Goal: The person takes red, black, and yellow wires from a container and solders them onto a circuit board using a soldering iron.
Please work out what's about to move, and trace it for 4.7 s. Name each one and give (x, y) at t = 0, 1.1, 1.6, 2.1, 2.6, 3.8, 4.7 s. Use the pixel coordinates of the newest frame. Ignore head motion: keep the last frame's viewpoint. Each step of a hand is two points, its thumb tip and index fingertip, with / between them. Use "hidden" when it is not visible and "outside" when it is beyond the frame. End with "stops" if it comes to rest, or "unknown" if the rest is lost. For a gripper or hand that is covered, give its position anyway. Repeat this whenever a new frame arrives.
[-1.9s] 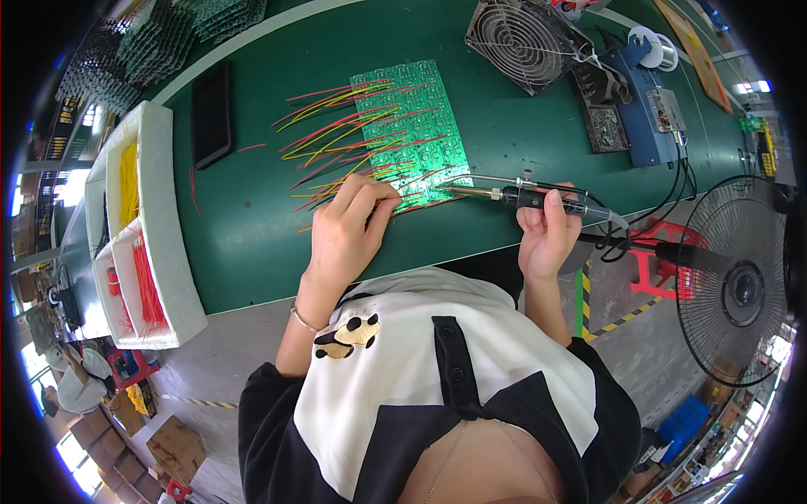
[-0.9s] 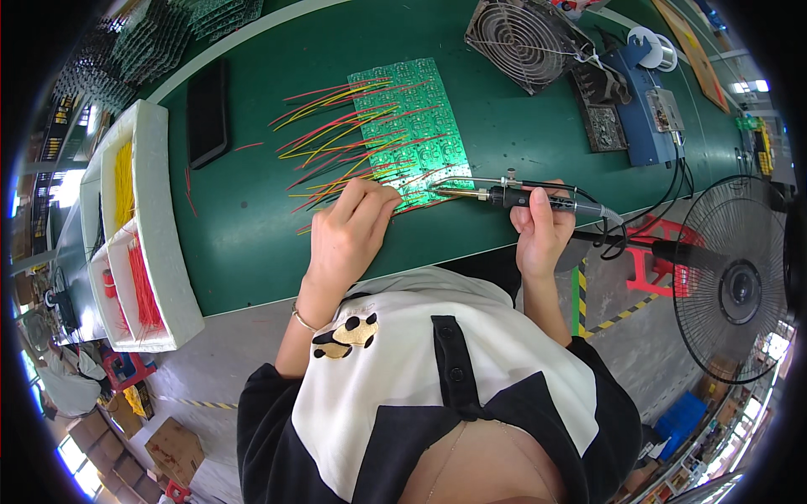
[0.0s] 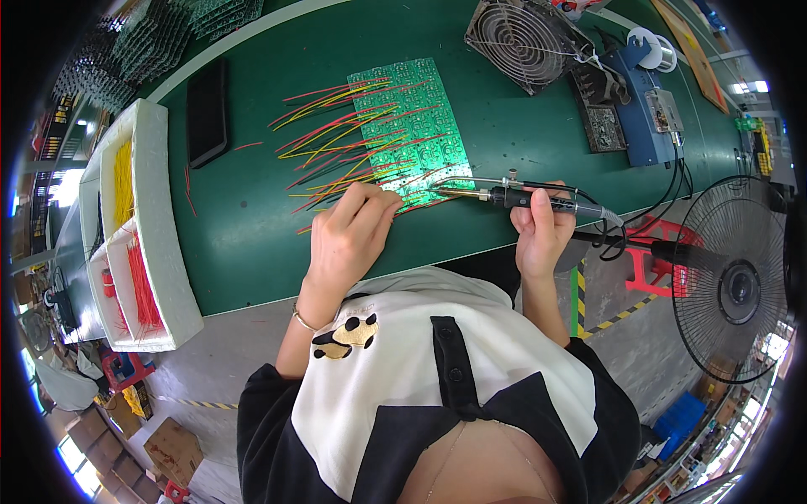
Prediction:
soldering iron: (513, 198) (540, 182) (552, 167) (545, 151) (545, 151) (540, 150) (520, 104)
left hand: (391, 204)/(392, 201) (406, 216)/(397, 200) (398, 257)/(388, 226) unknown
right hand: (539, 193)/(530, 191) (572, 183)/(557, 178) (587, 172)/(564, 162) (571, 153)/(557, 151) (573, 154)/(557, 151) (568, 155)/(557, 150) (542, 98)/(527, 100)

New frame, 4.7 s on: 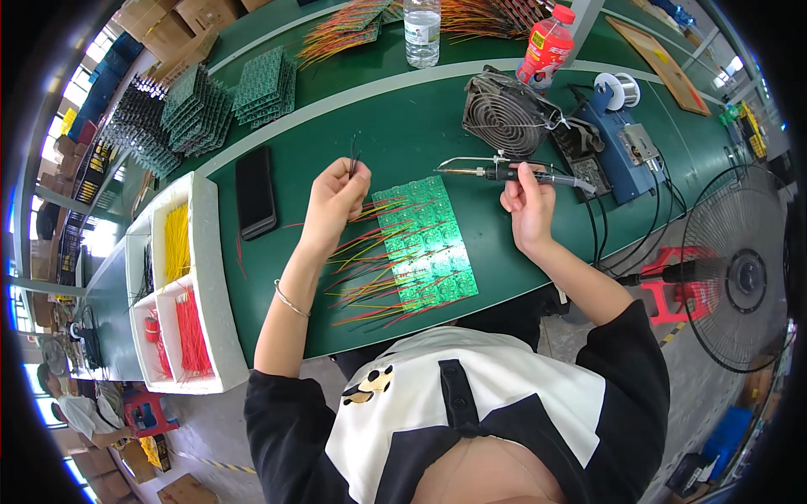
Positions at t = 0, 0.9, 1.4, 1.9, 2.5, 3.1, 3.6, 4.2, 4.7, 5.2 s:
soldering iron: (509, 174) (498, 186) (498, 190) (497, 191) (497, 190) (513, 190) (506, 209) (506, 215) (503, 218) (501, 220)
bunch of black wires: (353, 164) (382, 203) (382, 207) (383, 208) (383, 208) (327, 178) (382, 222) (388, 226) stops
left hand: (367, 170)/(364, 180) (395, 203)/(394, 198) (395, 207)/(395, 202) (395, 208)/(395, 203) (395, 208)/(393, 206) (334, 173)/(339, 173) (398, 224)/(393, 221) (401, 227)/(400, 221) stops
right hand: (525, 165)/(514, 169) (512, 175)/(505, 184) (510, 179)/(506, 187) (507, 180)/(505, 187) (509, 179)/(505, 189) (531, 180)/(521, 185) (523, 198)/(514, 203) (524, 207)/(515, 209) (520, 210)/(515, 216) (518, 210)/(514, 217)

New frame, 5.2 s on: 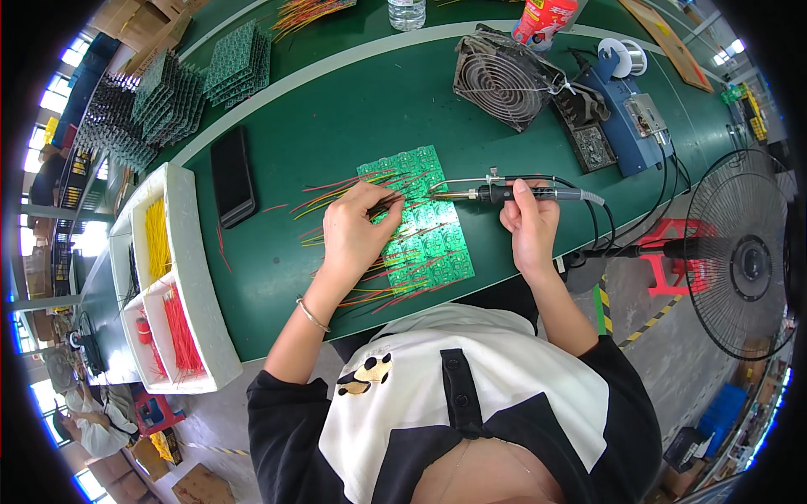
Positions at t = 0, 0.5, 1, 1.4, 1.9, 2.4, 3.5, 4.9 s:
soldering iron: (501, 193) (499, 193) (499, 193) (499, 192) (499, 192) (499, 192) (500, 192) (517, 215)
bunch of black wires: (383, 204) (383, 205) (383, 207) (382, 206) (382, 206) (382, 207) (381, 206) (374, 234)
left hand: (395, 206)/(392, 198) (397, 203)/(394, 195) (398, 202)/(397, 195) (398, 203)/(397, 195) (397, 203)/(396, 195) (397, 203)/(396, 194) (398, 203)/(395, 195) (391, 232)/(382, 235)
right hand: (519, 183)/(514, 190) (519, 181)/(508, 184) (519, 182)/(508, 185) (518, 182)/(508, 185) (521, 181)/(508, 184) (519, 182)/(511, 188) (520, 180)/(509, 184) (539, 205)/(530, 210)

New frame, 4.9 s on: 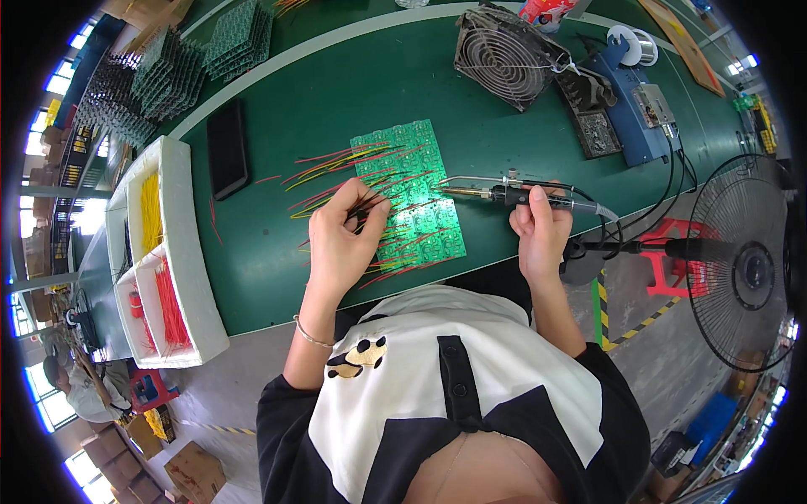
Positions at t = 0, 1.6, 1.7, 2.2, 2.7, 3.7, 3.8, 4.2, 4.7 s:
soldering iron: (514, 195) (503, 201) (503, 201) (503, 202) (500, 197) (513, 173) (517, 178) stops
bunch of black wires: (364, 208) hidden (376, 219) (376, 218) (376, 218) (377, 218) (378, 216) (380, 216) (380, 206)
right hand: (538, 187)/(528, 192) (527, 192)/(520, 199) (525, 192)/(520, 197) (526, 193)/(520, 196) (523, 183)/(518, 189) (529, 178)/(526, 172) (513, 189)/(524, 175) (527, 187)/(532, 182) (527, 182)/(528, 177)

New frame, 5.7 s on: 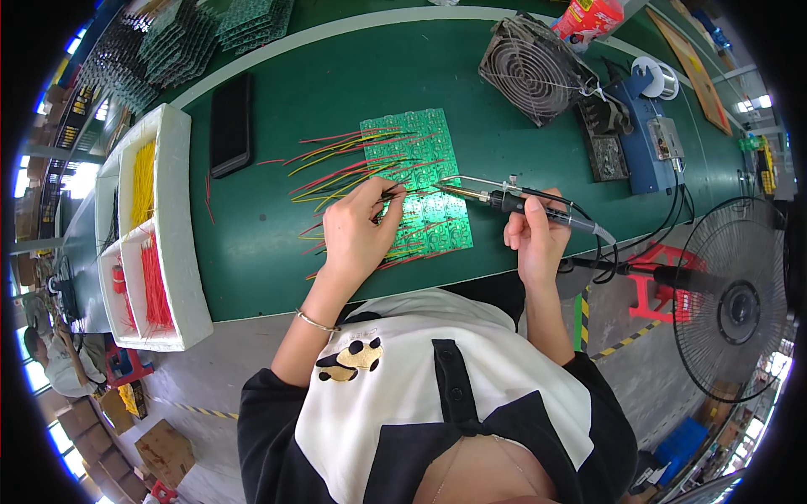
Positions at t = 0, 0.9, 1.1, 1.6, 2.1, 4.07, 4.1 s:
soldering iron: (513, 203) (522, 201) (517, 203) (511, 204) (523, 202) (530, 192) (530, 192)
bunch of black wires: (386, 202) (383, 204) (384, 203) (384, 203) (384, 203) (369, 187) (370, 187)
left hand: (397, 198)/(392, 195) (397, 196)/(393, 191) (397, 196)/(393, 192) (398, 195)/(394, 190) (397, 195)/(394, 191) (381, 180)/(390, 185) (382, 179)/(390, 182)
right hand: (532, 198)/(529, 205) (541, 196)/(534, 201) (538, 196)/(532, 203) (528, 200)/(525, 203) (544, 199)/(536, 203) (548, 196)/(541, 182) (548, 196)/(541, 183)

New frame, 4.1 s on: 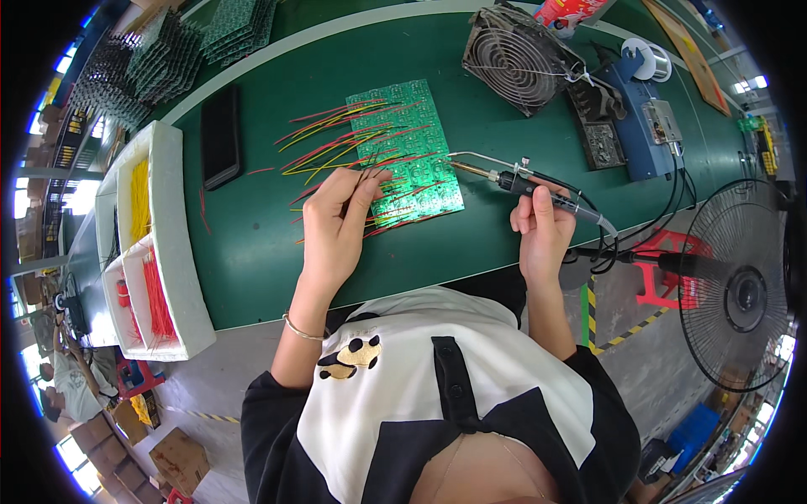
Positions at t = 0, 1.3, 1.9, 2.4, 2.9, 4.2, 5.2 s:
soldering iron: (522, 185) (514, 198) stops
bunch of black wires: (357, 190) (383, 209) stops
left hand: (368, 181)/(378, 184) (392, 198)/(400, 185) (392, 203)/(403, 187) (395, 203)/(405, 188) stops
right hand: (541, 189)/(533, 175) (532, 196)/(527, 193) stops

